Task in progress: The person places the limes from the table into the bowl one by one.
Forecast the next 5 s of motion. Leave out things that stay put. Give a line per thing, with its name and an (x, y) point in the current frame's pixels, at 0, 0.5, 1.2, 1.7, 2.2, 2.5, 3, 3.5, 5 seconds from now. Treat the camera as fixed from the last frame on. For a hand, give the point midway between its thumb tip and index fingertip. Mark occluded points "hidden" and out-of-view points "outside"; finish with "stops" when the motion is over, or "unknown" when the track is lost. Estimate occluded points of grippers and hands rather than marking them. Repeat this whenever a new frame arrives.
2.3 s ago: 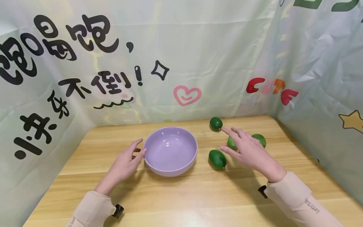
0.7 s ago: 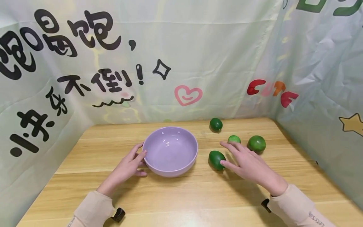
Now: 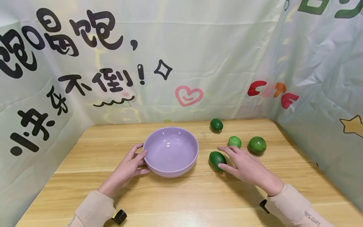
dark green lime: (218, 161) (218, 161) (217, 161) (216, 162) (217, 161) (217, 161) (219, 160) (219, 153) (193, 140)
right hand: (221, 157) (217, 158) (213, 159) (213, 160) (213, 160) (213, 160) (214, 159) (215, 153) (190, 142)

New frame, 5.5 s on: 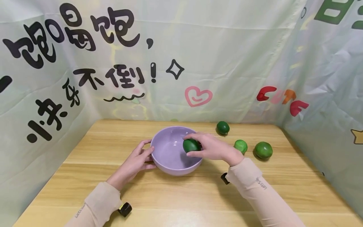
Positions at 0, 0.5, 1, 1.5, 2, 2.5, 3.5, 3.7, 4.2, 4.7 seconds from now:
dark green lime: (192, 146) (188, 150) (186, 151) (184, 152) stops
right hand: (188, 148) (183, 152) (181, 153) (180, 155) (180, 156) (180, 156) (183, 152) (184, 151) (187, 148) (191, 144)

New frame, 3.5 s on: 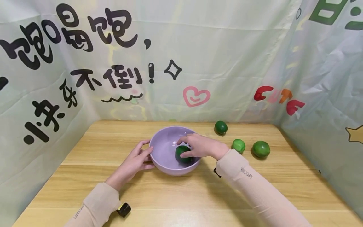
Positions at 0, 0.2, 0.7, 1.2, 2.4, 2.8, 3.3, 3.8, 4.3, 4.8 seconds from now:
right hand: (181, 152) (183, 151) (186, 148) (190, 144) (206, 137) (213, 137) (220, 137) (227, 138) (231, 140) (234, 141)

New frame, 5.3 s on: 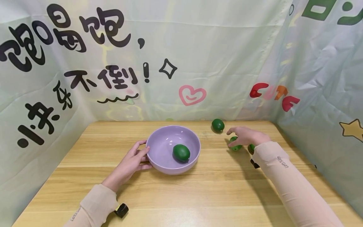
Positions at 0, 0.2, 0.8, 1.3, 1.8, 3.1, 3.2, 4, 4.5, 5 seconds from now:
small bright green lime: (236, 144) (236, 144) (236, 144) (235, 143) (234, 143) (233, 144) (233, 143) (234, 143) (233, 140) (229, 137)

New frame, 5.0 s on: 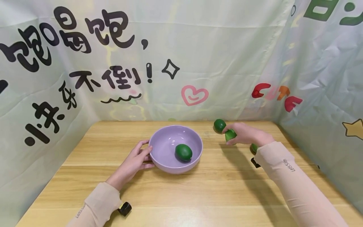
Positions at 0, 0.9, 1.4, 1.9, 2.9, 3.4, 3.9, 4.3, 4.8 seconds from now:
small bright green lime: (231, 136) (225, 131) (219, 128) (215, 127) (204, 126) (198, 127) (192, 130) (190, 131) (187, 133)
right hand: (228, 140) (220, 134) (215, 131) (211, 131) (201, 130) (195, 131) (189, 134) (188, 136) (186, 138)

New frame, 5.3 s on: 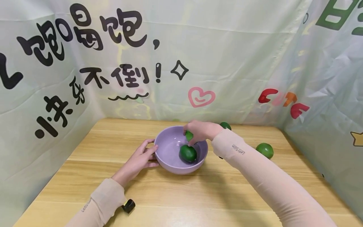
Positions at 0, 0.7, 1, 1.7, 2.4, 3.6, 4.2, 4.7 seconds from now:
small bright green lime: (190, 136) (187, 136) (186, 136) (180, 140) (178, 144) stops
right hand: (189, 142) (186, 142) (184, 142) (178, 145) (177, 149) (178, 147) (178, 144) (180, 139)

